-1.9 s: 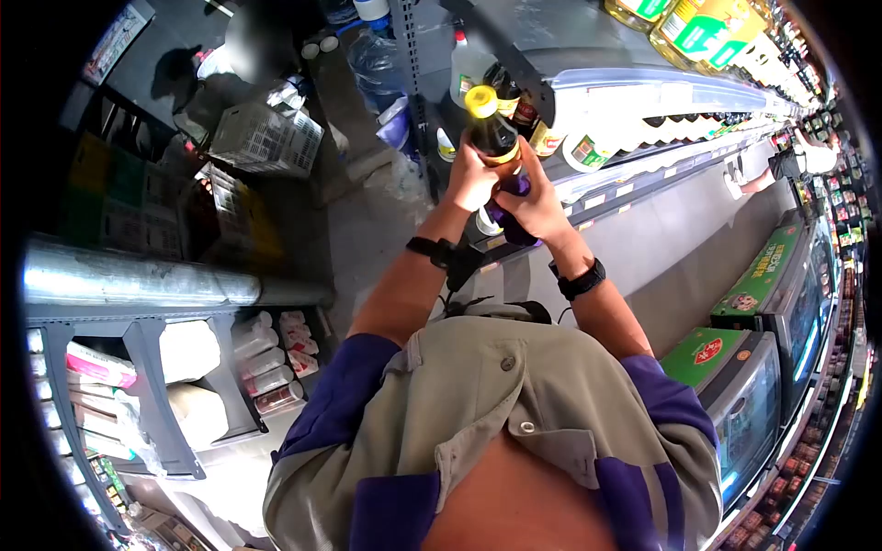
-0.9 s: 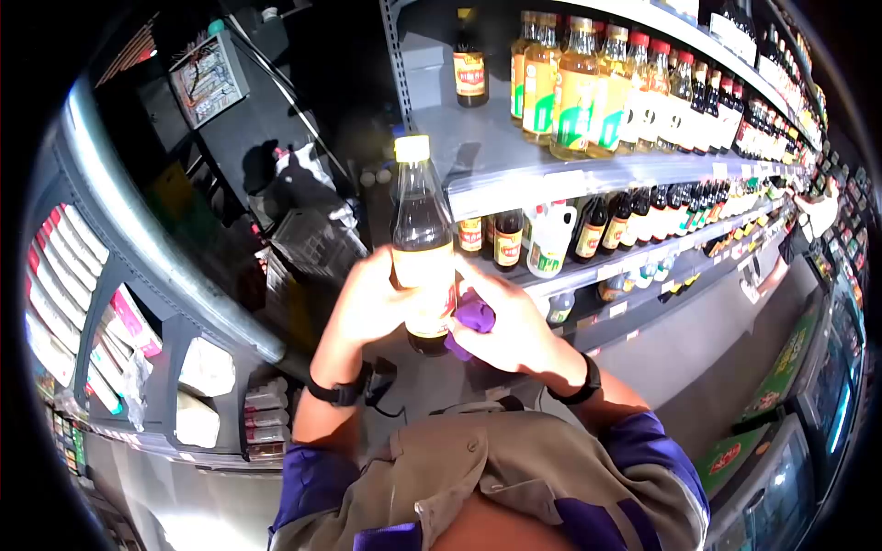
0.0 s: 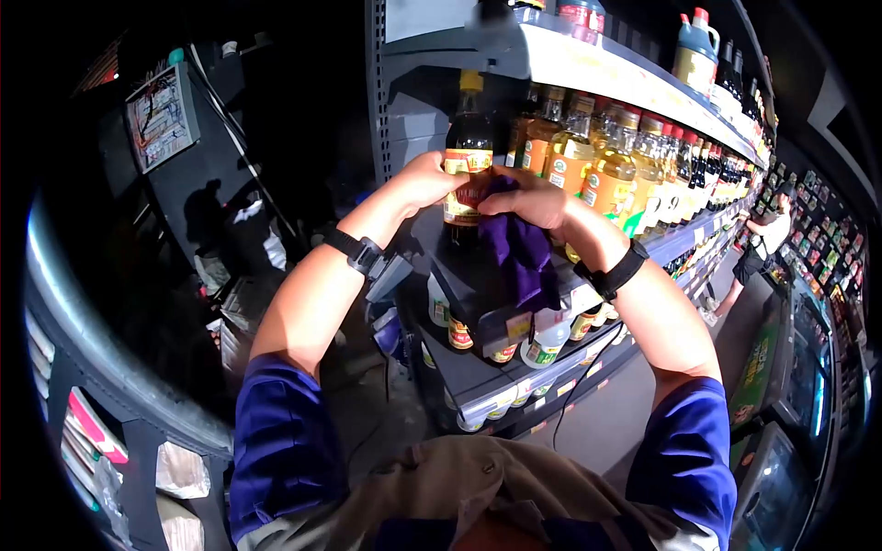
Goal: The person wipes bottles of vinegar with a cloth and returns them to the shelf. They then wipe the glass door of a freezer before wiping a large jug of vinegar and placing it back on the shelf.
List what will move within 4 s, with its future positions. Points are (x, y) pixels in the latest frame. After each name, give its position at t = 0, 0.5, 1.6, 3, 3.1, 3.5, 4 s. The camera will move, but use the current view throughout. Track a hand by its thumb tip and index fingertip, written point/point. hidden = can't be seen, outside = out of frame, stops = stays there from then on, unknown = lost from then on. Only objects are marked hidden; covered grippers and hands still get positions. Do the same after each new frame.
purple cloth: (520, 251) (461, 232) (467, 215) (607, 49) (613, 39) (775, 168) (687, 375)
dark vinegar bottle with yellow cap: (467, 163) (426, 136) (424, 135) (431, 140) stops
dark vinegar bottle with yellow cap: hidden hidden outside outside outside outside (632, 177)
left hand: (474, 171)/(482, 166) (430, 154)/(432, 138) (428, 167)/(405, 143) outside outside unknown
right hand: (481, 204)/(472, 180) (416, 183)/(436, 148) (431, 188)/(428, 165) outside outside unknown

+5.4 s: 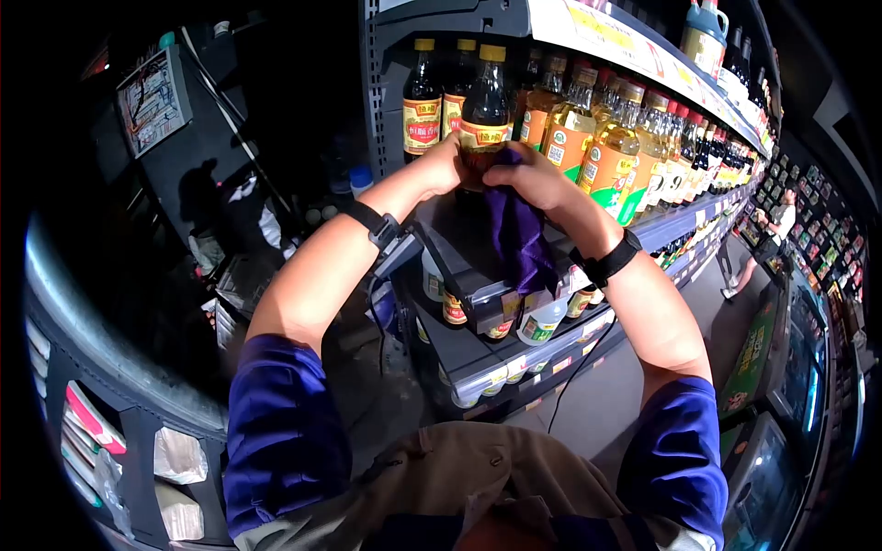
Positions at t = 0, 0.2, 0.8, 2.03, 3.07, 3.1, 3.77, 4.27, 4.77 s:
purple cloth: (518, 231) (518, 235) (493, 207) (539, 384) (513, 372) (514, 373) (582, 424) (617, 412) (530, 231)
dark vinegar bottle with yellow cap: (498, 328) (498, 328) (498, 328) (498, 328) (497, 323) (499, 323) (573, 371) (558, 300) (466, 141)
left hand: (488, 180)/(487, 140) (480, 172)/(495, 144) (476, 155)/(466, 142) (477, 351)/(474, 338) (511, 330)/(505, 313) (513, 333)/(508, 315) (577, 391)/(567, 348) (601, 331)/(590, 307) (484, 158)/(488, 141)
right hand: (485, 173)/(484, 151) (478, 178)/(488, 144) (469, 165)/(475, 141) (537, 351)/(533, 328) (502, 356)/(517, 312) (503, 357)/(516, 313) (574, 418)/(584, 370) (608, 384)/(592, 315) (496, 168)/(485, 170)

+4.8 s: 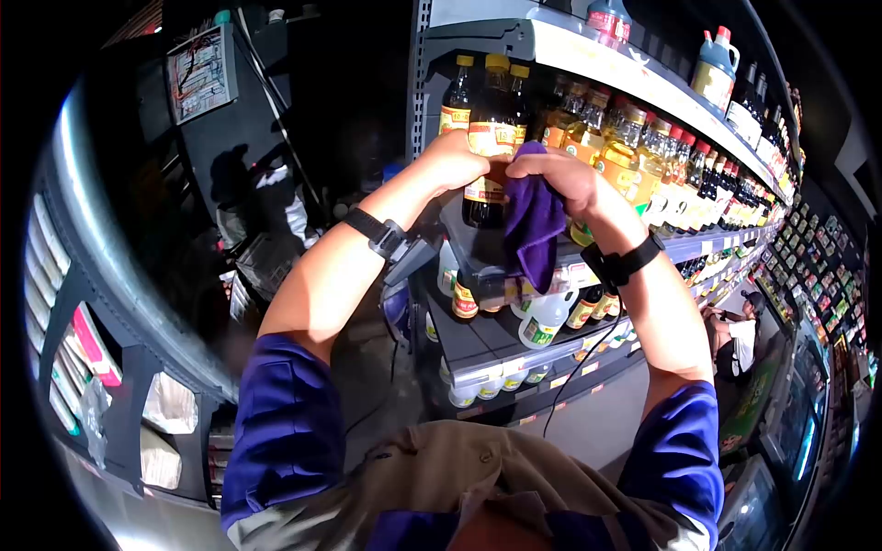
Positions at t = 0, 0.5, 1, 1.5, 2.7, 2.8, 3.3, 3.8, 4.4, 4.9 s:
purple cloth: (533, 220) (509, 215) (494, 210) (488, 206) (524, 339) (521, 349) (520, 362) (494, 358) (463, 353) (488, 380)
dark vinegar bottle with yellow cap: (489, 145) (482, 127) (474, 125) (469, 120) (481, 181) stops
dark vinegar bottle with yellow cap: (464, 299) (464, 299) (464, 299) (464, 299) (464, 299) (464, 299) (464, 299) (448, 314) (425, 336) (414, 347)
left hand: (503, 160)/(508, 147) (481, 154)/(474, 135) (478, 167)/(470, 143) (473, 155)/(467, 137) (525, 360)/(530, 347) (520, 372)/(528, 359) (481, 344)/(480, 335) (465, 295)/(466, 286) (449, 345)/(429, 319) (464, 376)/(416, 351)
right hand: (509, 165)/(502, 167) (480, 164)/(472, 158) (471, 173)/(469, 158) (467, 173)/(464, 158) (510, 357)/(538, 303) (511, 376)/(538, 317) (510, 348)/(507, 344) (474, 321)/(474, 307) (458, 355)/(451, 329) (484, 387)/(455, 340)

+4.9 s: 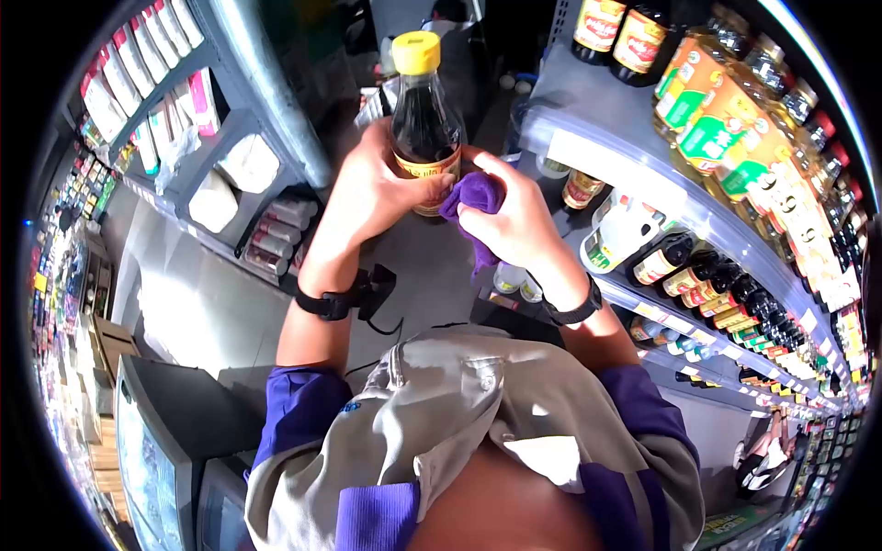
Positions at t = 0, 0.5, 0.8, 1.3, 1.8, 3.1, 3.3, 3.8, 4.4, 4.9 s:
purple cloth: (475, 207) (574, 111) (611, 108) (626, 101) (630, 129) (665, 110) (656, 158) (598, 283) (624, 327) (675, 310)
dark vinegar bottle with yellow cap: (426, 138) (563, 7) (599, 27) (633, 18) (643, 30) (648, 47) stops
left hand: (444, 175)/(418, 133) (557, 48)/outside (594, 66)/(602, 12) (641, 48)/(649, 38) (634, 82)/(645, 71) (588, 43)/(594, 32) (514, 73)/(516, 56) (534, 253)/(524, 224) (584, 306)/(582, 281) (648, 285)/(632, 262)
right hand: (465, 209)/(465, 149) (560, 83)/(592, 29) (601, 81)/(620, 44) (618, 63)/(632, 47) (617, 85)/(635, 74) (652, 82)/(665, 60) (639, 142)/(651, 97) (586, 271)/(602, 218) (616, 318)/(636, 273) (669, 303)/(690, 258)

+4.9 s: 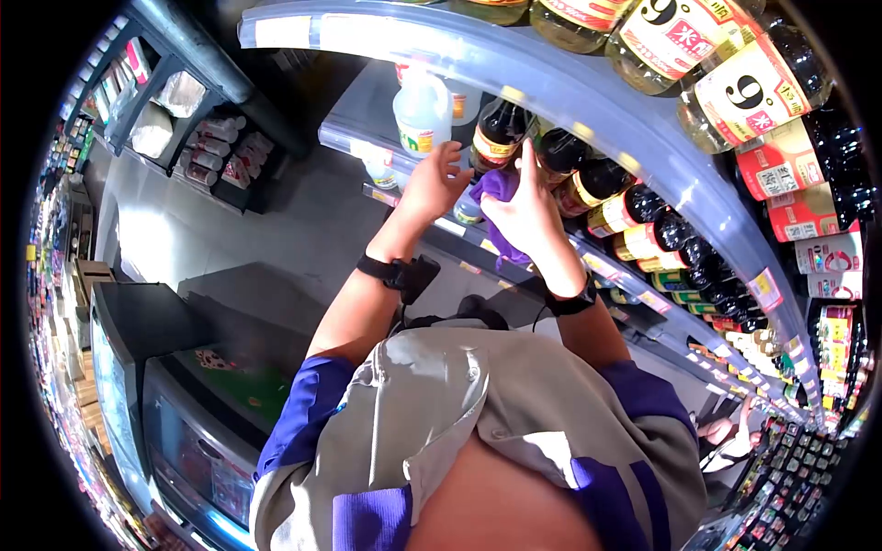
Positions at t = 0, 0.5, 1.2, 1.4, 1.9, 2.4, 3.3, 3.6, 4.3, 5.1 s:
purple cloth: (499, 207) (500, 199) (459, 240) (412, 247) (223, 133) outside (312, 1) (319, 7) (309, 6) (529, 216)
dark vinegar bottle with yellow cap: (498, 135) (496, 132) (409, 171) (337, 172) (182, 64) hidden outside outside outside hidden
left hand: (472, 172)/(457, 143) (515, 155)/(497, 118) (438, 200)/(414, 158) (398, 223)/(334, 162) (174, 72)/(213, 47) unknown
right hand: (485, 193)/(536, 137) (484, 187)/(533, 127) (450, 252)/(460, 162) (398, 247)/(390, 148) (199, 143)/(234, 13) outside unknown

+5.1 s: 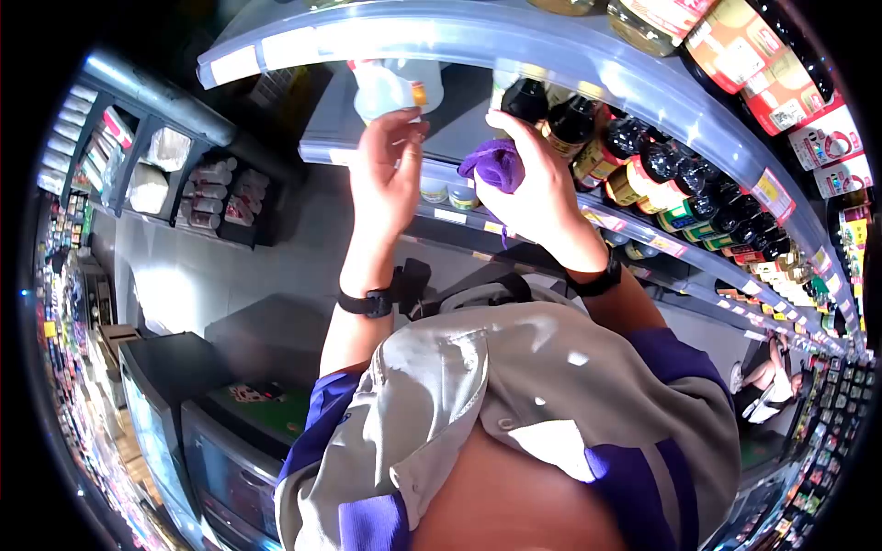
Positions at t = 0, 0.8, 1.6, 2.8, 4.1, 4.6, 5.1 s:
purple cloth: (495, 168) (542, 173) (473, 191) (177, 50) (235, 47) (224, 44) (232, 48)
dark vinegar bottle with yellow cap: (522, 105) (542, 112) (409, 158) hidden hidden hidden hidden
left hand: (415, 135)/(413, 112) (541, 141)/(499, 100) (461, 174)/(428, 125) unknown
right hand: (484, 172)/(493, 111) (529, 180)/(552, 111) (462, 199)/(450, 116) (146, 52)/outside (215, 43)/outside (216, 48)/outside (223, 53)/outside

